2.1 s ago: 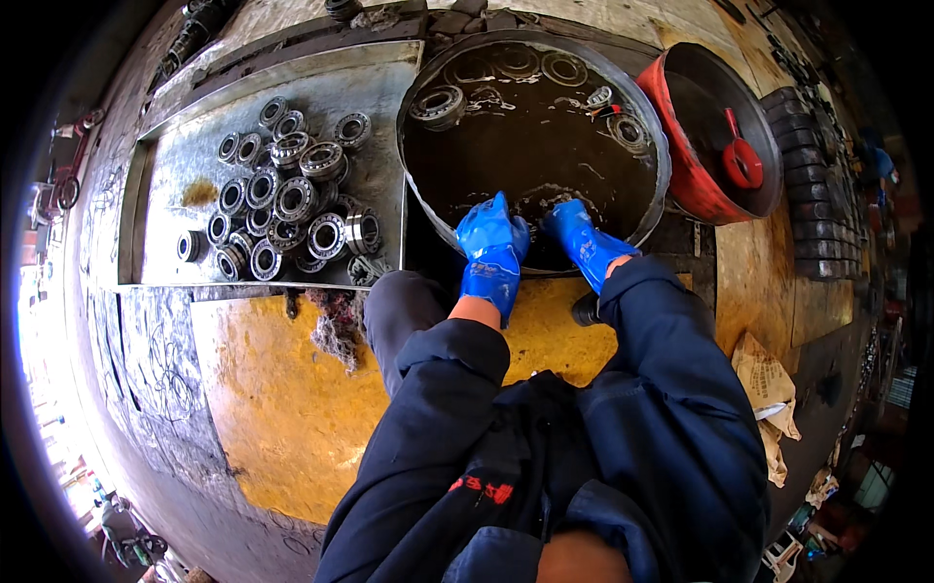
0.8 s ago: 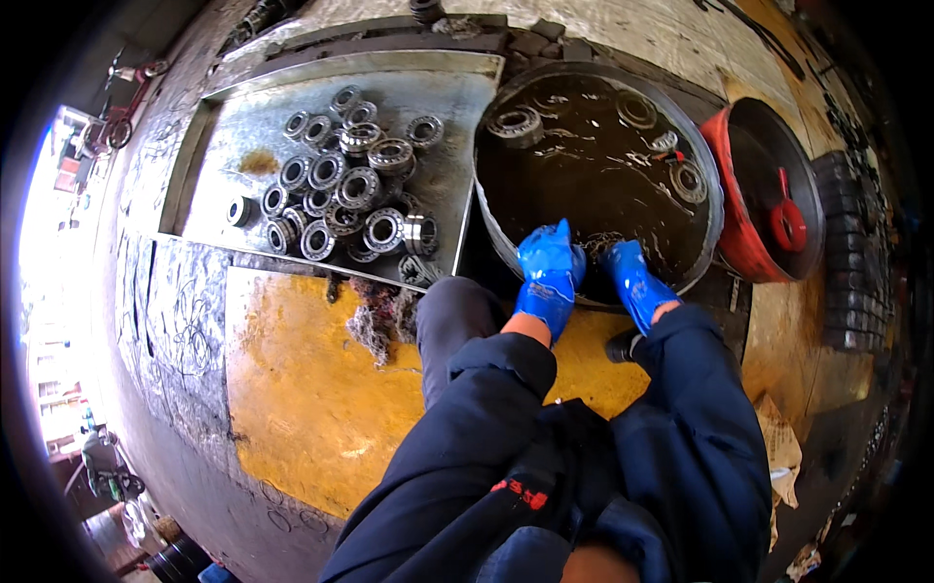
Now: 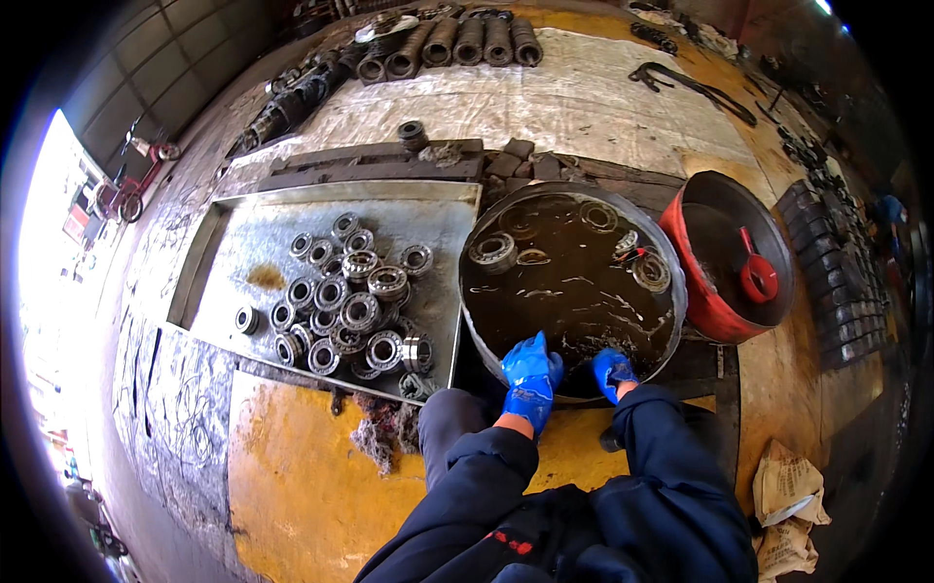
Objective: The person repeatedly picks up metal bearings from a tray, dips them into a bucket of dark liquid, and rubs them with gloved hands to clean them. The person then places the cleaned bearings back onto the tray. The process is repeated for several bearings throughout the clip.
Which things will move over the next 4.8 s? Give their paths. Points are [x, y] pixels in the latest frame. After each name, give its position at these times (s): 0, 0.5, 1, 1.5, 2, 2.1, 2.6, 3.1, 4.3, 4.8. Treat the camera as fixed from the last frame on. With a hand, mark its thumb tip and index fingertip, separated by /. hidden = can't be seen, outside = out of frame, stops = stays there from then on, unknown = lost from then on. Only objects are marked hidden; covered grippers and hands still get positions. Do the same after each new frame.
right hand: [595, 369]/[596, 369] [594, 367]/[592, 367] [580, 383]/[581, 379] [570, 365]/[570, 364] [562, 359]/[562, 358] [561, 358]/[561, 357] [556, 355]/[556, 355] [556, 355]/[559, 354] [569, 365]/[573, 358] [573, 362]/[573, 356]

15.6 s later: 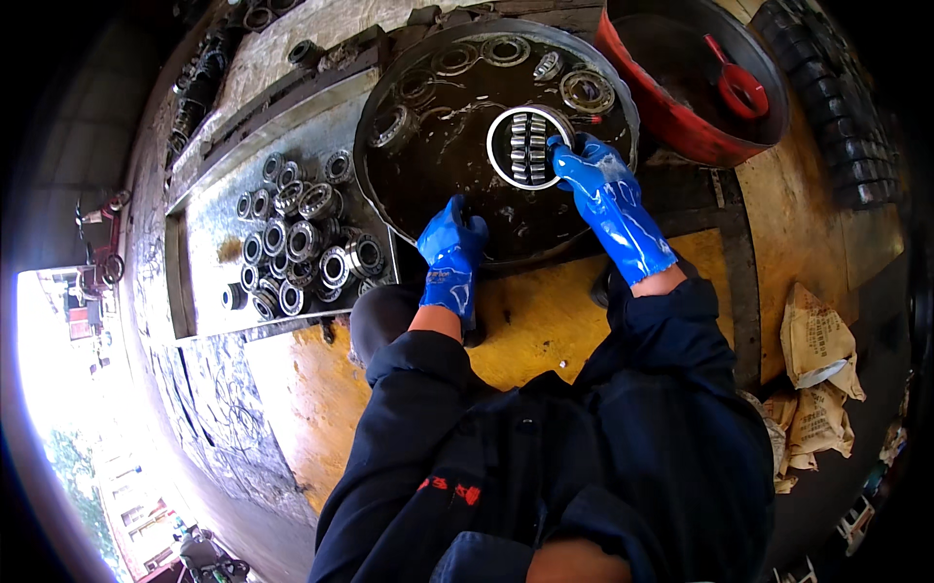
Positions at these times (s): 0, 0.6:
left hand: [476, 219]/[460, 202] [447, 154]/[470, 169]

